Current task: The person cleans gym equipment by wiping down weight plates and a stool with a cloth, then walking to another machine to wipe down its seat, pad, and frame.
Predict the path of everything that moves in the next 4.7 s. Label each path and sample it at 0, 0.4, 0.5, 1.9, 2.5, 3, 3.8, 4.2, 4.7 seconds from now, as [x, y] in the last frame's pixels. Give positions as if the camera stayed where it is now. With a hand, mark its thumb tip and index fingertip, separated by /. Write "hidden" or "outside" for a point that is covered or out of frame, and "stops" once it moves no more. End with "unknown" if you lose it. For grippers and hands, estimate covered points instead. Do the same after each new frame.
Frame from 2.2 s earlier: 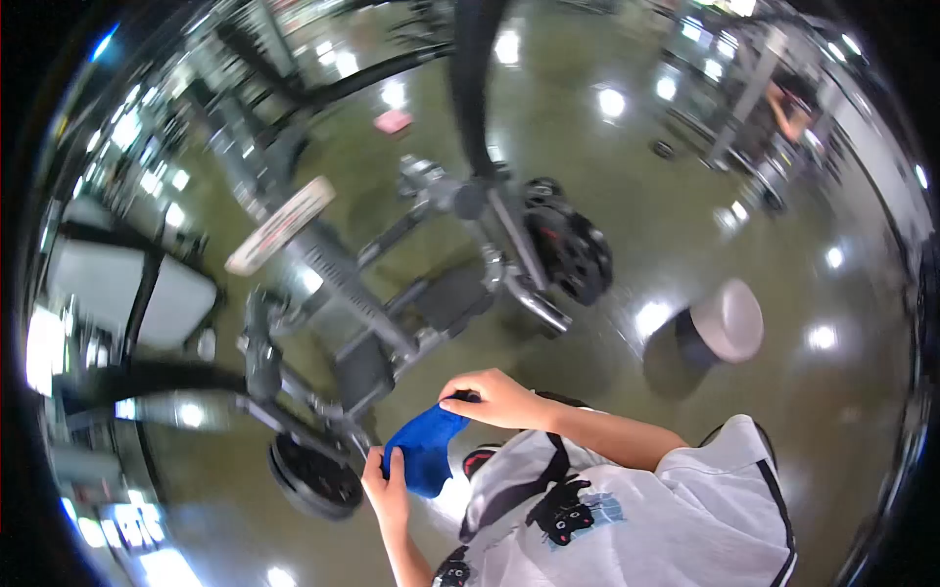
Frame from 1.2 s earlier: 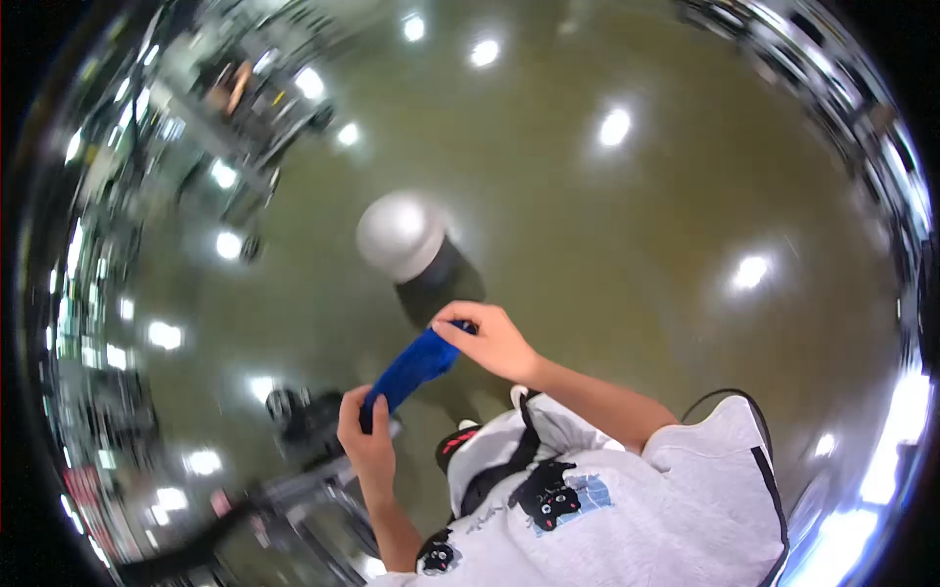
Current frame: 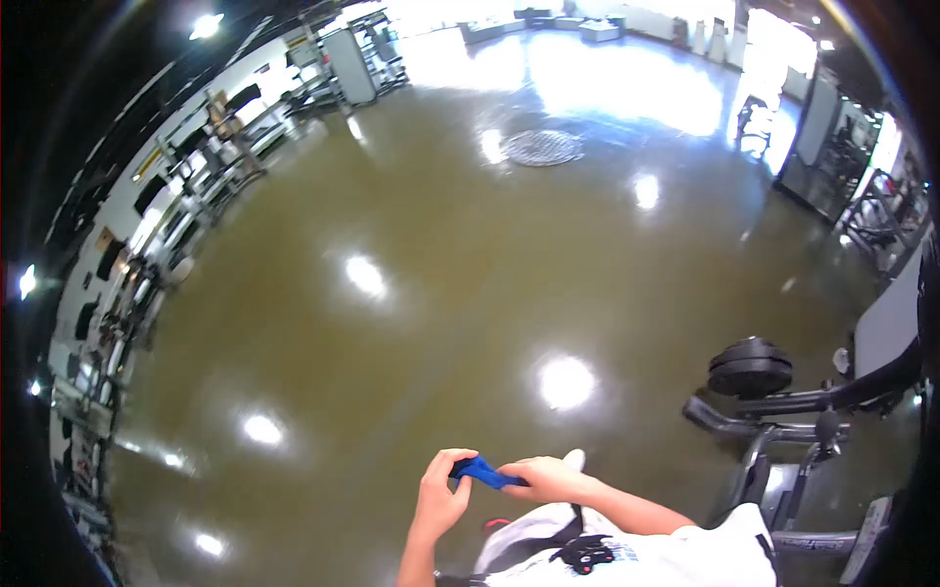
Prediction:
blue cleaning cloth: [483, 473] [583, 359] [593, 347] [649, 98] [623, 68] [637, 61] [624, 44] [662, 54] [666, 54]
left hand: [470, 476]/[472, 456] [568, 373]/[562, 348] [583, 366]/[570, 337] [647, 98]/[646, 102] [622, 64]/[621, 70] [634, 55]/[635, 59] [624, 43]/[622, 43] [658, 49]/[658, 51] [659, 48]/[660, 49]
right hand: [507, 492]/[504, 478] [610, 363]/[607, 351] [617, 347]/[613, 334] [696, 119]/[694, 119] [692, 95]/[690, 95] [704, 95]/[702, 95] [695, 69]/[694, 69] [711, 78]/[709, 78] [710, 66]/[708, 66]

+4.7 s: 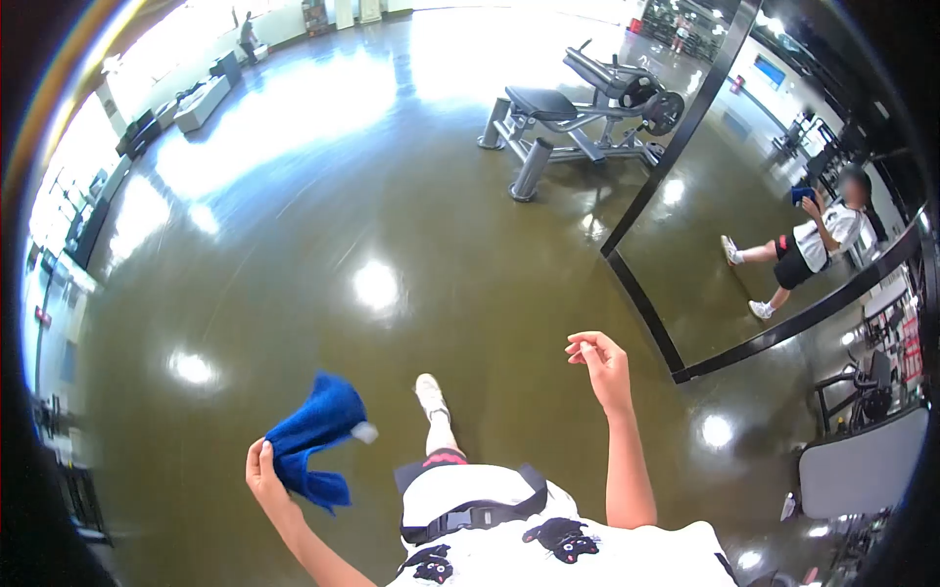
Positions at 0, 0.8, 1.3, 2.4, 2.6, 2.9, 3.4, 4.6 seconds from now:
blue cleaning cloth: [316, 436] [403, 143] [438, 84] [510, 57] [525, 59] [515, 55] [535, 70] [526, 100]
left hand: [264, 443]/[270, 441] [378, 127]/[377, 129] [424, 78]/[424, 79] [509, 56]/[509, 57] [521, 55]/[523, 54] [511, 54]/[514, 54] [521, 64]/[523, 62] [517, 100]/[524, 96]
right hand: [584, 342]/[571, 340] [555, 164]/[549, 165] [506, 87]/[504, 89] [521, 60]/[522, 57] [520, 65]/[523, 64] [522, 57]/[526, 58] [545, 79]/[547, 76] [520, 101]/[527, 99]

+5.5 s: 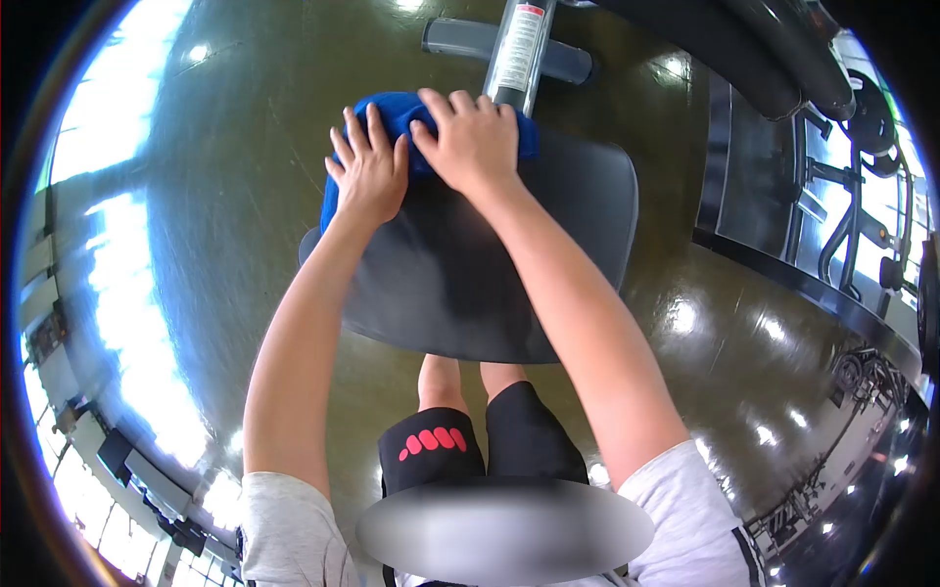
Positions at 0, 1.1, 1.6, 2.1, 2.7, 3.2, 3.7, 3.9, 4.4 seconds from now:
blue cleaning cloth: [411, 135] [519, 314] [484, 263] [494, 346] [485, 357] [500, 386] [609, 257] [603, 141] [456, 355]
left hand: [403, 140]/[366, 108] [544, 387]/[523, 332] [472, 285]/[434, 231] [446, 397]/[438, 360] [459, 371]/[445, 332] [500, 418]/[490, 409] [447, 381]/[447, 369] [458, 385]/[463, 378] [433, 386]/[436, 376]
right hand: [418, 124]/[431, 96] [560, 355]/[587, 321] [507, 277]/[531, 230] [534, 377]/[525, 356] [517, 397]/[511, 395] [549, 403]/[513, 369] [617, 251]/[638, 216] [613, 180]/[611, 144] [460, 394]/[441, 370]

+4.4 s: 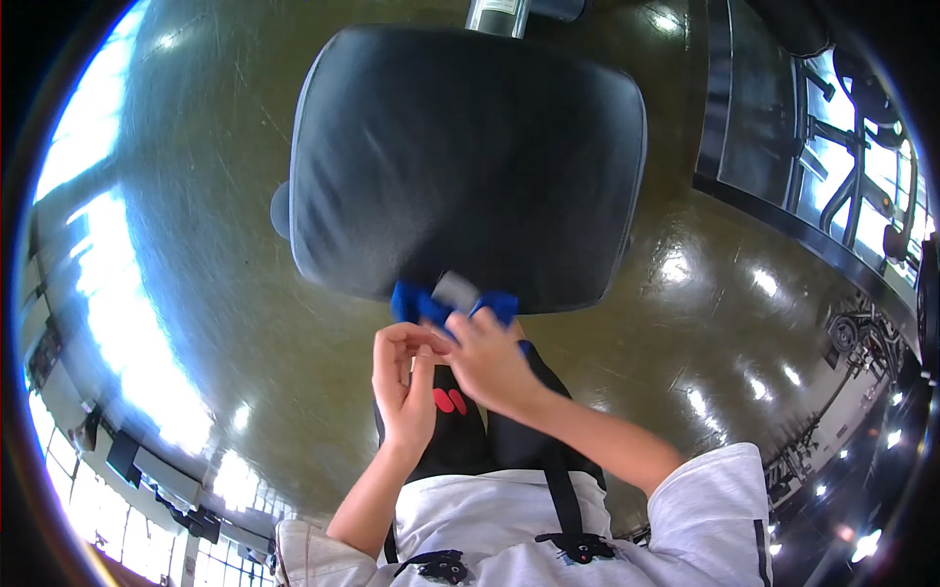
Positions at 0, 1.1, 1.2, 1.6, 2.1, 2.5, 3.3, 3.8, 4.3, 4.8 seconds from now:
blue cleaning cloth: [448, 308] [447, 310] [434, 323] [532, 285] [520, 277] [617, 104] [594, 87] [508, 331] [513, 265] [623, 145]
left hand: [422, 347]/[425, 335] [378, 233]/[392, 224] [374, 235]/[390, 225] [491, 272]/[500, 266] [481, 278]/[500, 257] [447, 289]/[458, 273] [384, 254]/[394, 240] [382, 245]/[390, 233] [394, 250]/[401, 240] [537, 302]/[551, 252]
right hand: [455, 353]/[431, 327] [457, 358]/[437, 330] [457, 364]/[438, 334] [573, 265]/[581, 218] [513, 306]/[536, 247] [622, 119]/[631, 77] [601, 97]/[597, 57] [521, 343]/[500, 311] [526, 294]/[510, 248] [635, 152]/[633, 111]

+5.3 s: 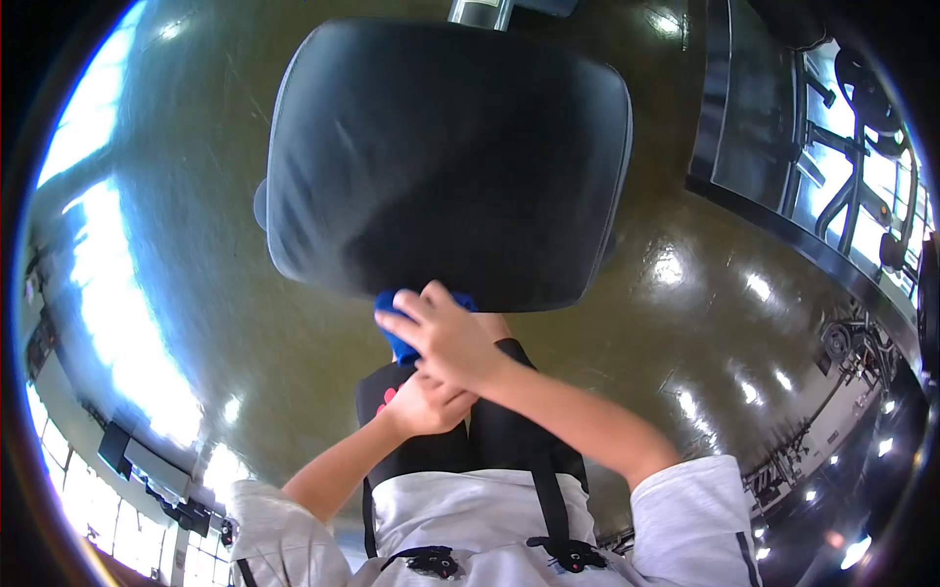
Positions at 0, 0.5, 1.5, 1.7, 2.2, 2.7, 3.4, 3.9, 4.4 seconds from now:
blue cleaning cloth: [411, 323] [579, 91] [370, 137] [292, 302] [394, 35] [285, 345] [259, 295] [320, 321] [339, 359]
left hand: [461, 398]/[473, 385] [447, 342]/[451, 339] [331, 329]/[331, 322] [353, 348]/[356, 346] [353, 327]/[356, 324] [360, 338]/[361, 335] [363, 349]/[364, 347] [355, 359]/[355, 357] [314, 365]/[310, 347]
right hand: [419, 350]/[381, 317] [587, 92]/[587, 55] [381, 148]/[363, 104] [310, 314]/[275, 289] [391, 37]/[396, 10] [313, 351]/[267, 336] [265, 292]/[255, 288] [317, 311]/[310, 314] [351, 347]/[352, 333]

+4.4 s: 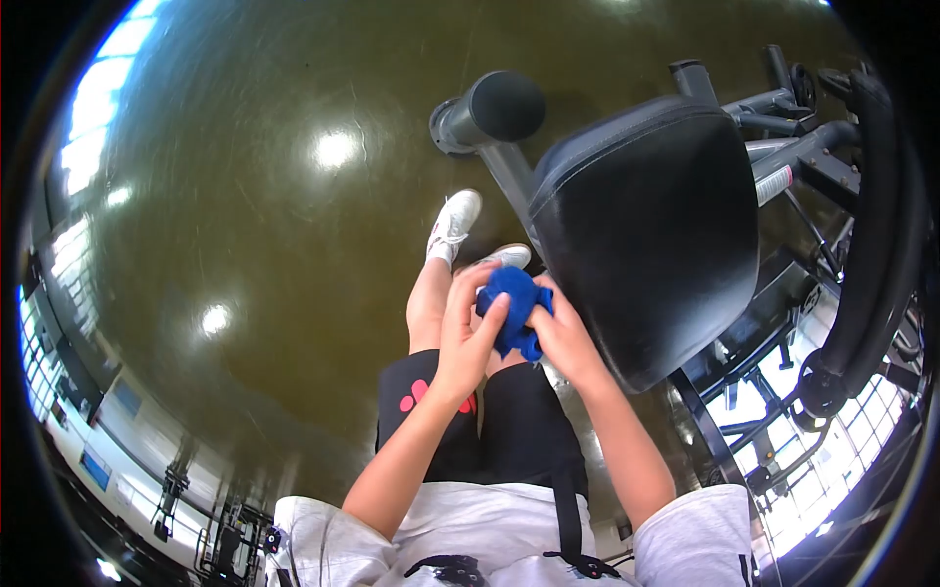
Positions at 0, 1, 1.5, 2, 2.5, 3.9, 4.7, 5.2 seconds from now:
blue cleaning cloth: [513, 307] [377, 196] [416, 218] [503, 382] [346, 284] [510, 100] [496, 85] [488, 93]
left hand: [508, 297]/[503, 271] [294, 211]/[296, 198] [242, 286]/[250, 275] [161, 389]/[144, 334] [204, 249]/[215, 223] [509, 72]/[524, 60] [466, 84]/[496, 72] [483, 85]/[513, 45]
right hand: [526, 304]/[519, 288] [399, 225]/[401, 202] [433, 242]/[433, 234] [489, 413]/[506, 376] [317, 304]/[400, 282] [458, 91]/[490, 87] [464, 96]/[485, 83] [498, 106]/[528, 122]

